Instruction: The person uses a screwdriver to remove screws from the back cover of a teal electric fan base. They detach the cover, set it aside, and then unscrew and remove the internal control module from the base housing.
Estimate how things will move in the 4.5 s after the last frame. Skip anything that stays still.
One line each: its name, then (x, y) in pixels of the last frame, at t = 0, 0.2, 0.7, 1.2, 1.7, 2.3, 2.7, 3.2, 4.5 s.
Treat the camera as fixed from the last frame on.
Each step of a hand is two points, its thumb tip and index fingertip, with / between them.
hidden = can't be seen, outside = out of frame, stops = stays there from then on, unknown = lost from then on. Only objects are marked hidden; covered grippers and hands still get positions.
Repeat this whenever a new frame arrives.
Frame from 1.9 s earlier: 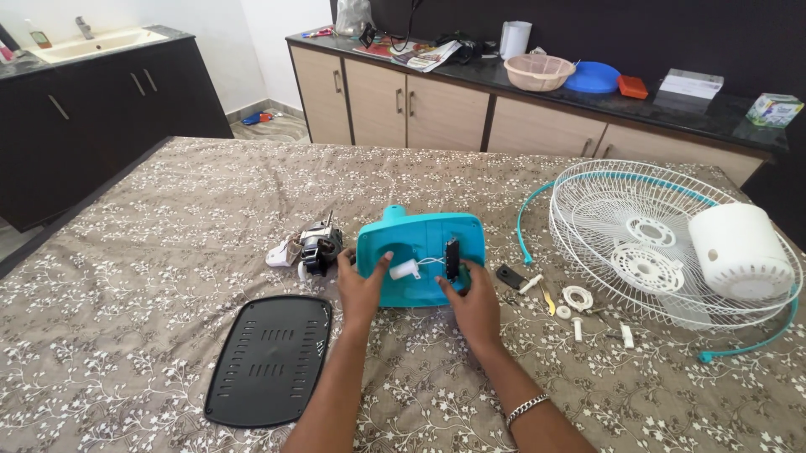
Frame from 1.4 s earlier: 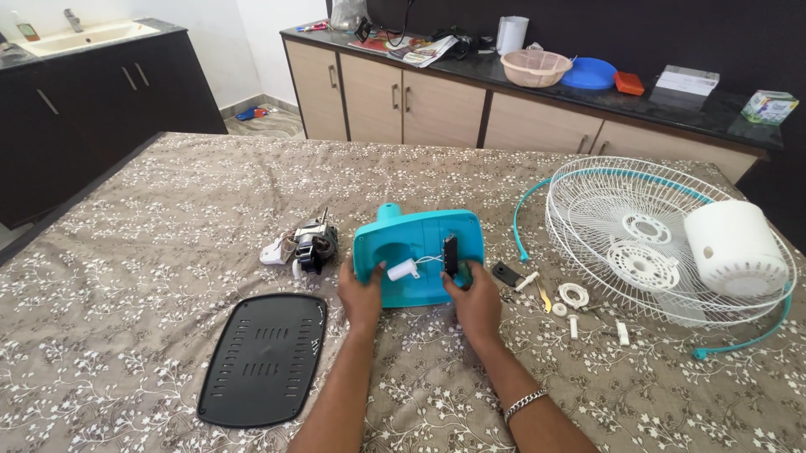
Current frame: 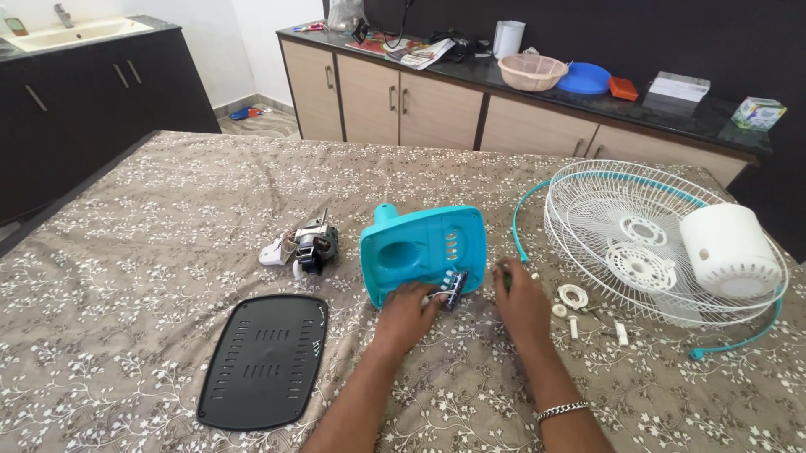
black push-button switch module: (455, 289) (453, 288) (441, 280) (455, 285) (453, 299) (457, 290) stops
left hand: (444, 298)/(437, 287) (438, 297)/(436, 289) (425, 276)/(430, 269) (438, 288)/(444, 275) (428, 310)/(431, 305) (434, 299)/(428, 303) (434, 305)/(427, 304) (440, 306)/(440, 298) (439, 291)/(437, 286)
right hand: (496, 273)/(503, 265) (488, 272)/(498, 268) (433, 294)/(453, 280) (440, 301)/(450, 269) (435, 309)/(448, 279) (445, 299)/(455, 275) (448, 296)/(456, 264) (459, 292)/(456, 267) (457, 292)/(459, 268)

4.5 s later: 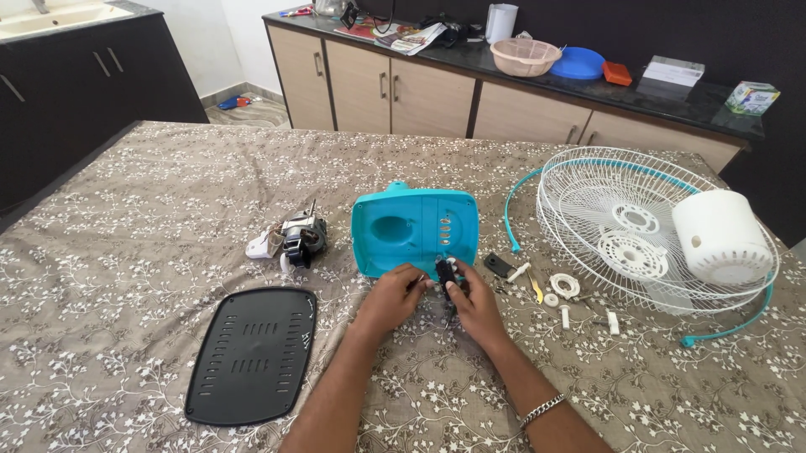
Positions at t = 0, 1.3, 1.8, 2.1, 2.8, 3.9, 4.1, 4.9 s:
black push-button switch module: (447, 276) (474, 277) (440, 291) (440, 291) (446, 286) (506, 297) stops
white capacitor with wires: hidden hidden hidden hidden (399, 300) (419, 306) (418, 307) hidden
green-handled screwdriver: hidden hidden (487, 288) (492, 293) (456, 292) (460, 284) (448, 291) (485, 289)
left hand: (430, 282)/(428, 278) (410, 271)/(409, 264) (414, 285)/(414, 271) (406, 288)/(410, 269) (408, 275)/(405, 255) (433, 291)/(426, 260) (424, 284)/(421, 253) (431, 302)/(435, 295)
right hand: (448, 283)/(450, 259) (467, 282)/(481, 267) (475, 280)/(490, 277) (480, 297)/(495, 287) (445, 302)/(454, 275) (447, 287)/(448, 268) (437, 297)/(435, 282) (495, 262)/(480, 262)

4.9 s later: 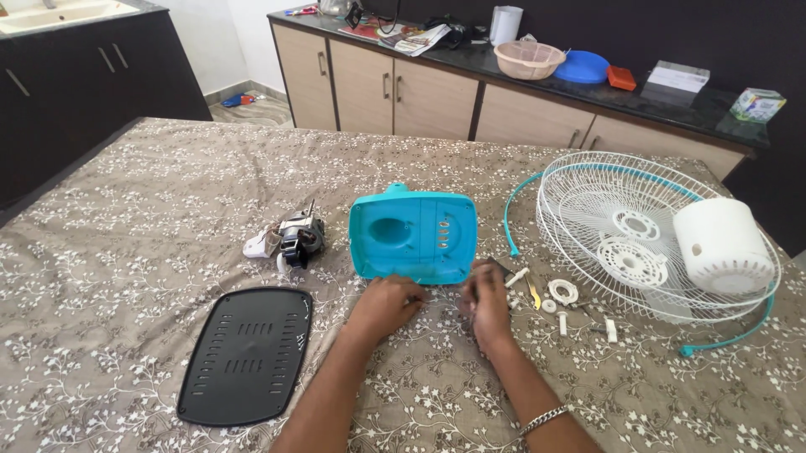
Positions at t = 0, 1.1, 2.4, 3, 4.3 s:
green-handled screwdriver: (474, 294) (466, 285) (465, 286) (462, 289) (443, 307)
left hand: (420, 307)/(424, 300) (434, 321)/(439, 315) (435, 321)/(439, 315) (419, 288)/(425, 284) (412, 296)/(416, 291)
right hand: (484, 267)/(470, 267) (474, 266)/(466, 285) (474, 271)/(467, 287) (441, 288)/(444, 270) (430, 308)/(430, 292)

